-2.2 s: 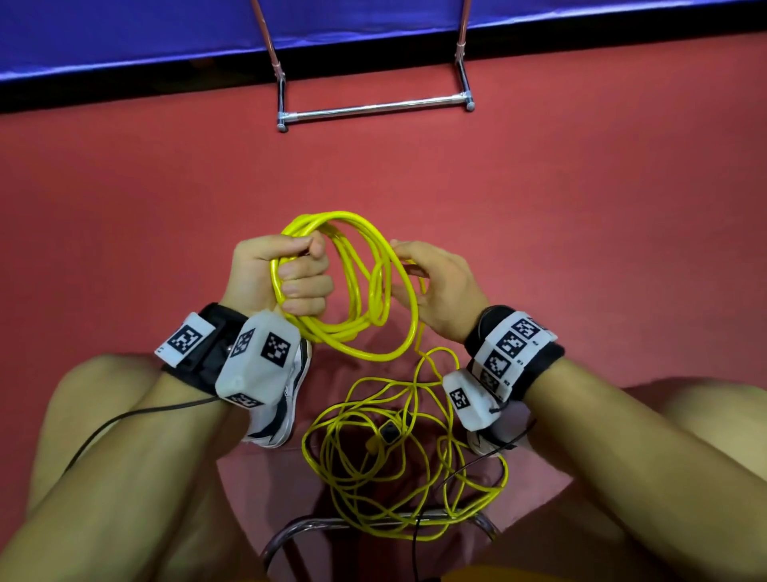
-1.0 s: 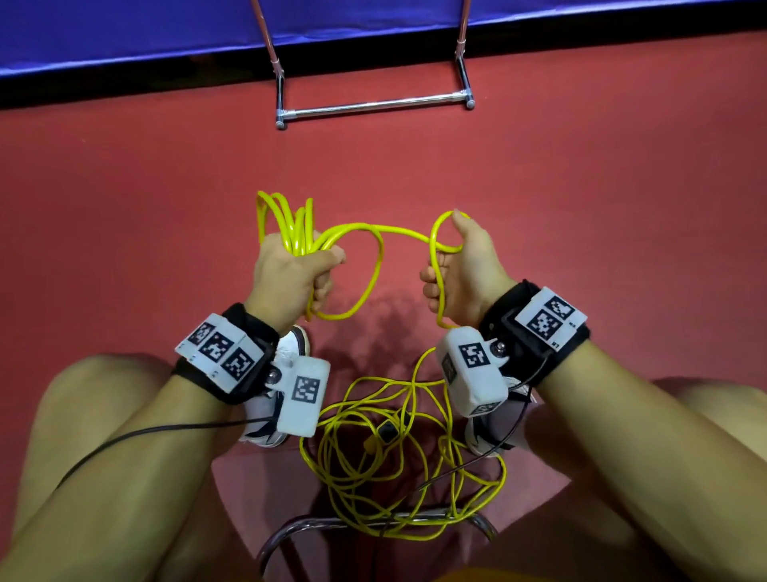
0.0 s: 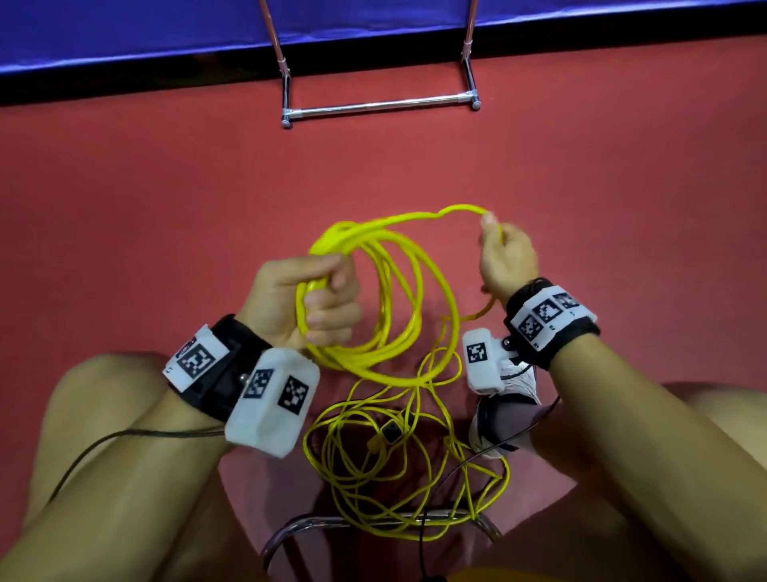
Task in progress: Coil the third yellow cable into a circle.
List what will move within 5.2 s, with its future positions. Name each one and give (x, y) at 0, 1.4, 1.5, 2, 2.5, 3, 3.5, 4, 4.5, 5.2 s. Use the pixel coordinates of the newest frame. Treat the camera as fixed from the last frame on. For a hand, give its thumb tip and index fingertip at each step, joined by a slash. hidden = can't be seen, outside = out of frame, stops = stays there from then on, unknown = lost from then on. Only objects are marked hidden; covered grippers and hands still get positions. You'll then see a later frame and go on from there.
long yellow cable: (378, 298) (375, 307) (379, 307) (363, 266) (280, 249) (324, 275) (386, 320) (401, 301) (285, 239) (325, 248)
left hand: (354, 259)/(355, 281) (390, 335)/(396, 330) (392, 324)/(394, 317) (334, 241)/(358, 231) (284, 206)/(270, 187) (382, 291)/(365, 313) (425, 321)/(416, 340) (372, 295)/(392, 283) (264, 212)/(264, 199) (380, 272)/(380, 263)
right hand: (484, 210)/(479, 249) (427, 288)/(426, 260) (428, 264)/(431, 248) (408, 325)/(418, 330) (398, 366)/(395, 343) (341, 374)/(351, 366) (426, 299)/(405, 265) (458, 260)/(467, 256) (380, 346)/(378, 341) (373, 344)/(370, 356)

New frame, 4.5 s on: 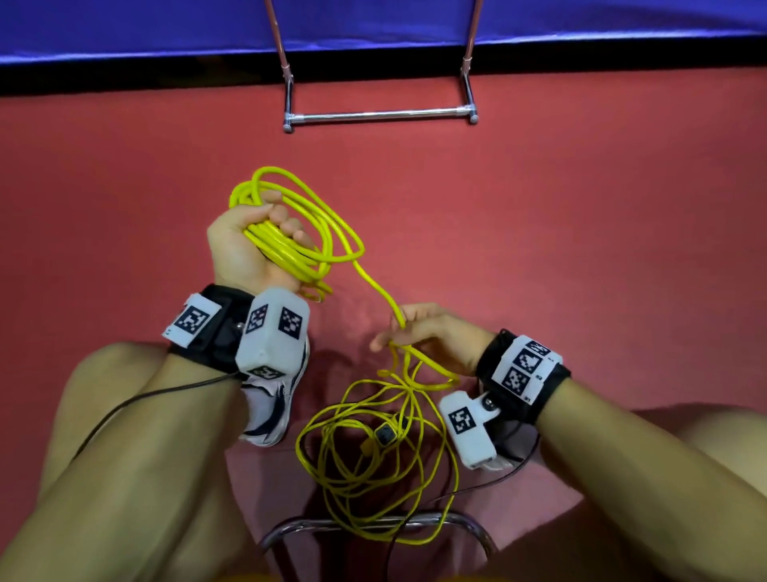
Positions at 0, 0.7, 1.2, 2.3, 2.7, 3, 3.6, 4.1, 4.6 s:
long yellow cable: (297, 238) (333, 249) (382, 312) (316, 257) (341, 274) (373, 288) (410, 321) (326, 241) (271, 225)
left hand: (278, 210)/(278, 199) (386, 273)/(386, 265) (419, 346)/(416, 316) (355, 264)/(340, 261) (364, 275)/(362, 265) (387, 268)/(382, 267) (415, 318)/(409, 311) (298, 191)/(321, 177) (336, 233)/(330, 207)
right hand: (385, 344)/(383, 340) (377, 343)/(373, 355) (410, 268)/(419, 310) (392, 272)/(435, 307) (500, 218)/(507, 232) (414, 297)/(407, 268) (450, 237)/(440, 232) (381, 347)/(392, 351) (370, 366)/(372, 357)

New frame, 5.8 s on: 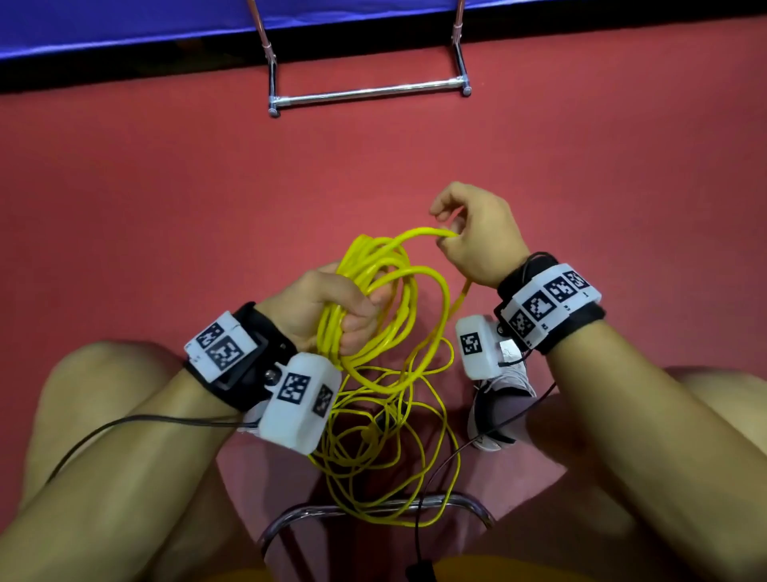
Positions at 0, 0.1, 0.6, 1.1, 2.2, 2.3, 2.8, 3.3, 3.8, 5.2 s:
long yellow cable: (381, 310) (383, 305) (297, 223) (240, 221) (364, 305) (368, 313) (362, 309) (383, 289) (373, 279) (386, 282)
left hand: (373, 317)/(378, 301) (366, 293)/(372, 285) (257, 189)/(249, 193) (255, 181)/(245, 181) (376, 313)/(386, 290) (370, 319)/(386, 300) (366, 297)/(380, 284) (385, 281)/(371, 256) (361, 248)/(356, 241) (367, 250)/(357, 254)
right hand: (440, 237)/(432, 218) (431, 238)/(432, 231) (371, 347)/(379, 351) (377, 338)/(370, 321) (384, 299)/(380, 215) (383, 320)/(373, 226) (374, 300)/(351, 285) (398, 261)/(403, 246) (379, 281)/(393, 253) (388, 266)/(410, 249)

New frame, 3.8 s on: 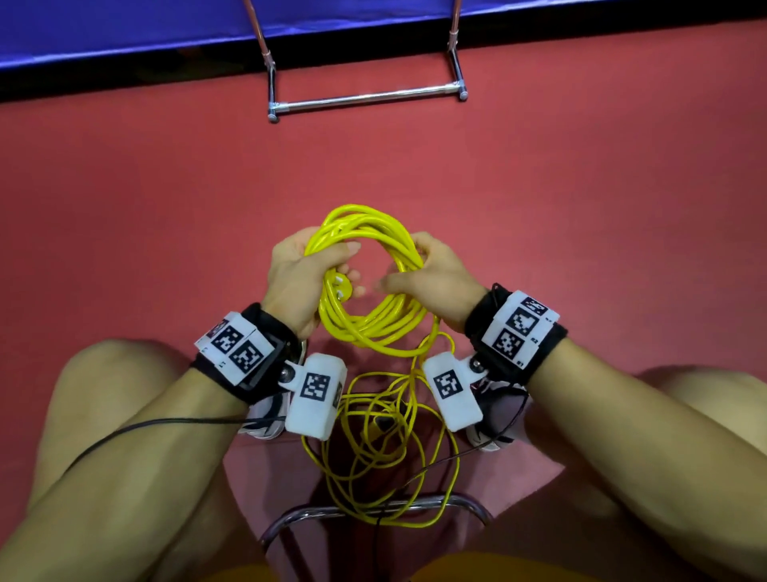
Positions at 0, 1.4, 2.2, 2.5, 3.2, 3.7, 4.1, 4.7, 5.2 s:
long yellow cable: (369, 280) (383, 283) (375, 259) (347, 243) (320, 213) (231, 200) (311, 233) (375, 296) (347, 233)
left hand: (357, 250)/(353, 242) (363, 251)/(353, 255) (357, 218)/(369, 228) (310, 191)/(306, 208) (278, 174)/(274, 189) (260, 170)/(251, 180) (362, 261)/(335, 271) (388, 307)/(375, 304) (303, 211)/(284, 220)
right hand: (376, 282)/(389, 255) (384, 267)/(405, 250) (388, 242)/(392, 246) (414, 241)/(380, 296) (438, 305)/(458, 270) (361, 341)/(354, 341) (347, 301)/(357, 304) (418, 261)/(416, 251) (387, 295)/(390, 307)

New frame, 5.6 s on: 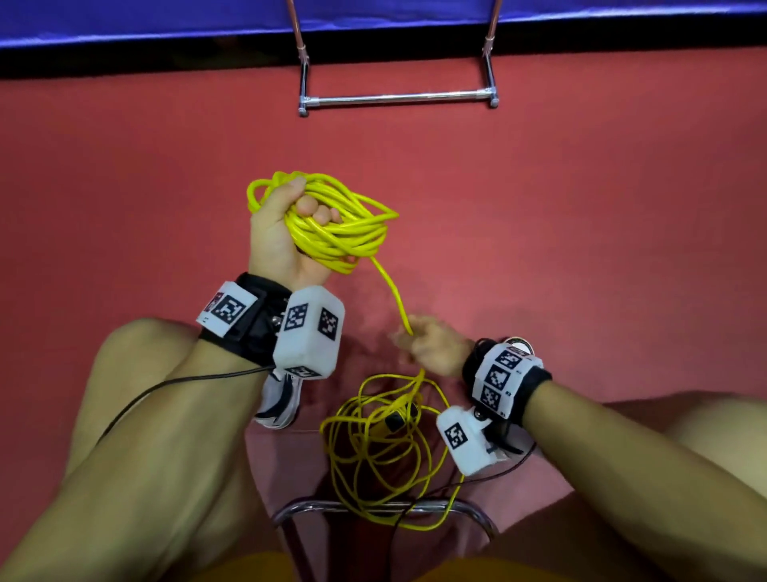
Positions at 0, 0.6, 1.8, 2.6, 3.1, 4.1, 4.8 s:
long yellow cable: (326, 222) (355, 234) (308, 243) (322, 218) (370, 262) (319, 215) (351, 231)
left hand: (308, 178)/(304, 207) (413, 261)/(371, 270) (307, 214)/(301, 221) (293, 183)/(289, 199) (333, 206)/(344, 238) (315, 169)/(316, 191) (390, 229)/(371, 258)
right hand: (395, 341)/(398, 345) (396, 333)/(385, 322) (508, 247)/(510, 267) (407, 284)/(424, 296) (424, 251)/(426, 274) (373, 322)/(397, 331) (410, 255)/(438, 270)

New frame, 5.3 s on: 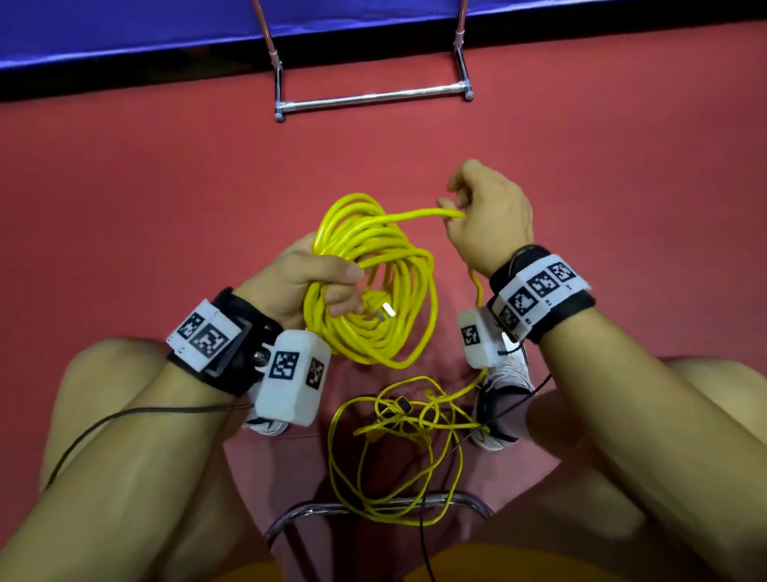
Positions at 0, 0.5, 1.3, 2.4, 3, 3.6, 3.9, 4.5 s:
long yellow cable: (369, 278) (271, 194) (318, 246) (319, 261) (302, 272) (314, 266) (336, 285) (328, 252)
left hand: (365, 282)/(359, 281) (219, 166)/(220, 175) (361, 241)/(335, 276) (296, 241)/(295, 249) (264, 251)/(268, 263) (281, 240)/(288, 251) (293, 258)/(312, 271) (226, 235)/(271, 234)
right hand: (445, 205)/(450, 194) (390, 337)/(390, 342) (360, 281)/(384, 268) (381, 228)/(393, 254) (377, 259)/(359, 249) (386, 247)/(365, 237) (428, 225)/(422, 227) (408, 303)/(408, 329)

